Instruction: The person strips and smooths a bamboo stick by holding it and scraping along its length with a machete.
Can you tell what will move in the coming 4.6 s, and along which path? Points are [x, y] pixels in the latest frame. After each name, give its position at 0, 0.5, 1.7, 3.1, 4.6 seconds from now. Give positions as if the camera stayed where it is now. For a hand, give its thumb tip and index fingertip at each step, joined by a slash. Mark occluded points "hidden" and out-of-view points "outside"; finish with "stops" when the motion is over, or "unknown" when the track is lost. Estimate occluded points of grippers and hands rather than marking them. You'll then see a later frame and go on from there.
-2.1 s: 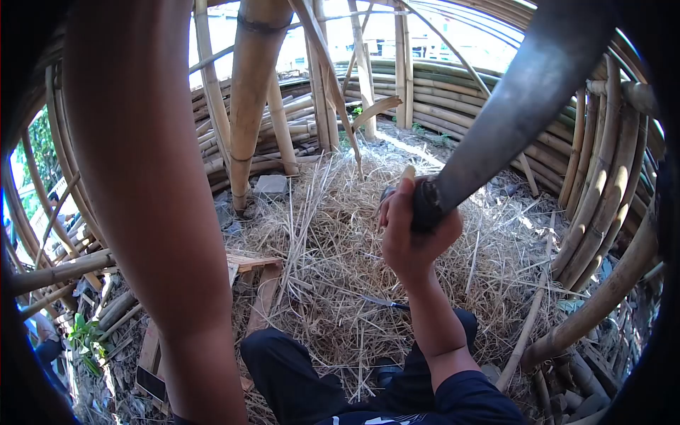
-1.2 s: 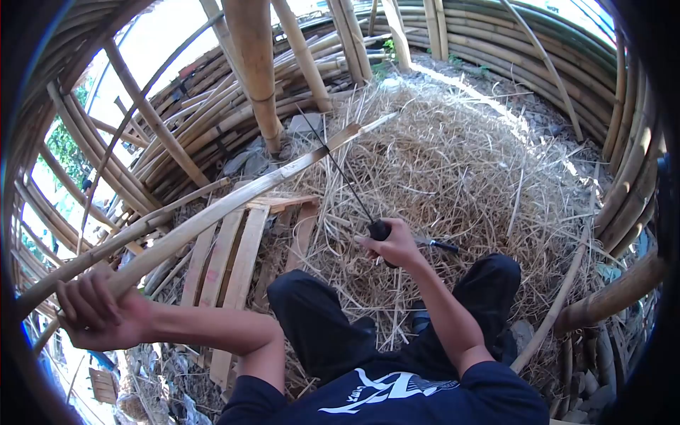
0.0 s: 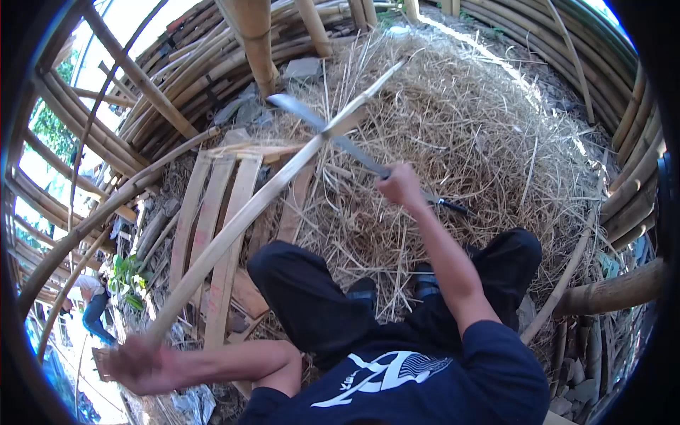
machete with black handle: [338, 139] [344, 159] [317, 235] [374, 171] [392, 148]
long pale split bamboo stick: [271, 189] [297, 205] [335, 226] [346, 220] [358, 210]
left hand: [106, 351]/[135, 365] [145, 390]/[174, 383] [289, 348]/[285, 360] [305, 354]/[298, 364] [318, 362]/[314, 368]
right hand: [369, 196]/[372, 192] [380, 201]/[384, 195] [372, 249]/[371, 243] [411, 200]/[418, 198] [428, 178]/[433, 174]

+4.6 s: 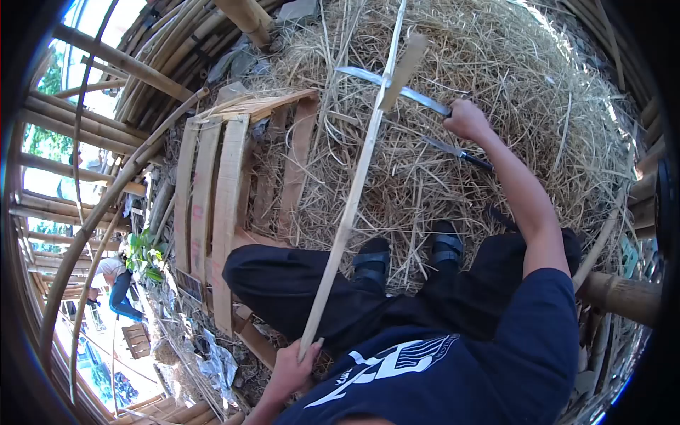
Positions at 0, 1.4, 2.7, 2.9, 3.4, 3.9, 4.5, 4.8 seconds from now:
machete with black handle: [404, 91] [359, 236] [365, 180] [351, 225] [405, 134] [405, 90] [408, 93] [498, 103]
long pale split bamboo stick: [362, 170] [371, 178] [369, 178] [370, 173] [370, 173] [368, 176] [372, 166] [376, 171]
left hand: [319, 346]/[316, 349] [331, 348]/[327, 363] [333, 342]/[324, 356] [332, 343]/[325, 356] [333, 340]/[323, 355] [327, 351]/[321, 365] [333, 357]/[326, 370] [333, 357]/[329, 368]
right hand: [448, 128]/[454, 123] [431, 216]/[430, 209] [426, 207]/[431, 203] [421, 214]/[418, 206] [433, 184]/[439, 186] [459, 117]/[463, 116] [454, 125]/[460, 124] [484, 101]/[487, 110]

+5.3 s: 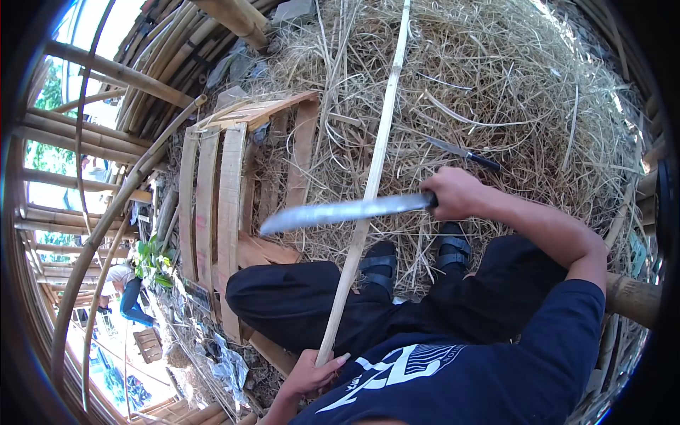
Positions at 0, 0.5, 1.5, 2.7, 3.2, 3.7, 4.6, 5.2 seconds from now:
machete with black handle: [363, 208] [411, 124] [384, 178] [409, 108] [418, 86] [373, 188] [418, 78] [388, 188]
long pale split bamboo stick: [375, 175] [374, 174] [375, 165] [375, 157] [380, 163] [376, 157] [383, 154] [383, 144]
left hand: [343, 358]/[327, 374] [342, 355]/[322, 366] [341, 346]/[329, 355] [330, 335]/[328, 338] stops
right hand: [435, 205]/[432, 195] [472, 143]/[475, 141] [453, 183]/[454, 177] [462, 138]/[467, 137] [458, 115]/[464, 113] [437, 182]/[442, 179] [461, 109]/[465, 108] [446, 159]/[449, 157]

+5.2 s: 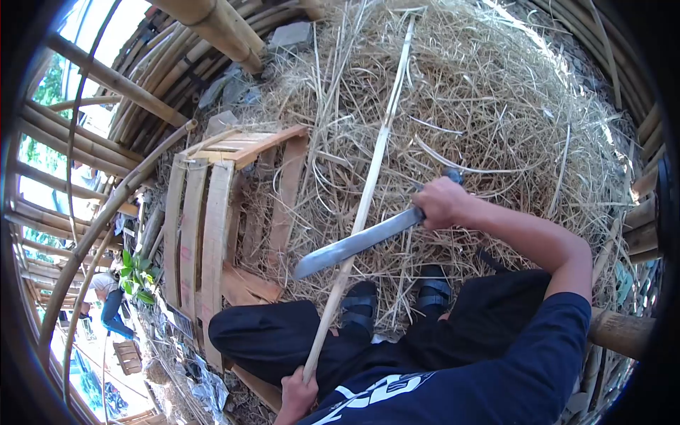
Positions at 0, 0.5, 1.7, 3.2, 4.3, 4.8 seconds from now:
machete with black handle: [372, 236] [519, 123] [502, 129] [539, 108] [358, 193] [359, 232]
long pale split bamboo stick: [370, 189] [367, 201] [371, 240] [373, 208] [378, 171] [367, 174]
left hand: [313, 369]/[309, 375] [316, 373]/[308, 380] [332, 403]/[323, 405] [364, 304]/[363, 305] [366, 252]/[365, 261] [365, 267]/[364, 257]
right hand: [431, 209]/[434, 207] [511, 122]/[513, 129] [488, 180]/[495, 188] [503, 147]/[502, 153] [423, 239]/[434, 232] [424, 257]/[429, 250]

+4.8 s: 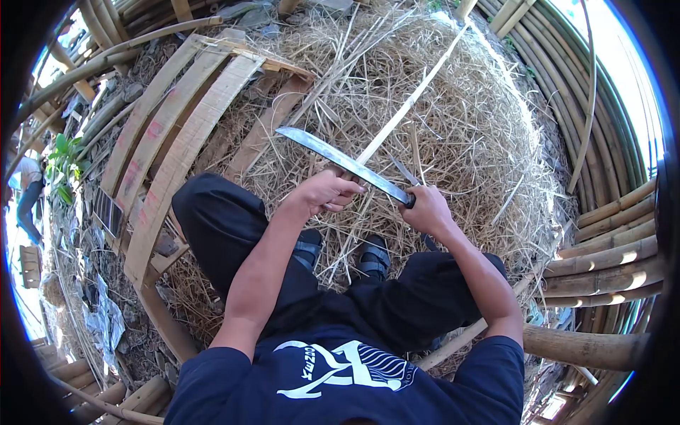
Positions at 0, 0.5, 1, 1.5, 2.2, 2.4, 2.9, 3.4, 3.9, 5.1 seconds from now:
machete with black handle: [353, 167] [374, 157] [471, 128] [361, 159] [448, 121] [368, 156] [419, 127] [372, 154] [351, 177] [413, 128]
left hand: [362, 190]/[360, 184] [364, 203]/[358, 195] [337, 224]/[330, 214] [358, 203]/[350, 196] [357, 208]/[347, 199] [362, 201]/[352, 192] [358, 216]/[349, 205] [368, 204]/[358, 204] [360, 196]/[348, 204] [350, 207]/[342, 216]
right hand: [405, 205]/[407, 202] [422, 189]/[423, 188] [475, 170]/[477, 176] [414, 196]/[416, 193] [463, 176]/[463, 179] [421, 197]/[421, 192] [448, 177]/[448, 179] [421, 198]/[421, 193] [406, 213]/[408, 210] [445, 175]/[446, 177]

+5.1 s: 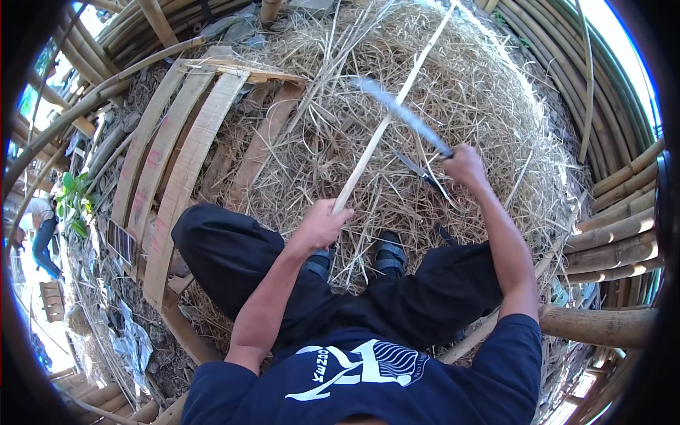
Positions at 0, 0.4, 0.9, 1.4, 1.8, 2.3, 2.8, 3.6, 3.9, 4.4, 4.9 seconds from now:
machete with black handle: [410, 119] [376, 143] [381, 152] [386, 144] [389, 137] [395, 128] [390, 133] [437, 106] [398, 131] [368, 171] [359, 183]
long pale split bamboo stick: [387, 120] [389, 114] [390, 117] [393, 115] [392, 118] [392, 117] [396, 118] [398, 121] [398, 128] [395, 124] [390, 124]
right hand: [449, 162]/[451, 164] [429, 182]/[431, 180] [435, 182]/[435, 180] [436, 180]/[438, 179] [438, 174]/[439, 172] [438, 169]/[442, 170] [435, 174]/[438, 174] [463, 155]/[466, 157] [447, 169]/[449, 169] [422, 204]/[423, 200] [419, 202]/[419, 199]

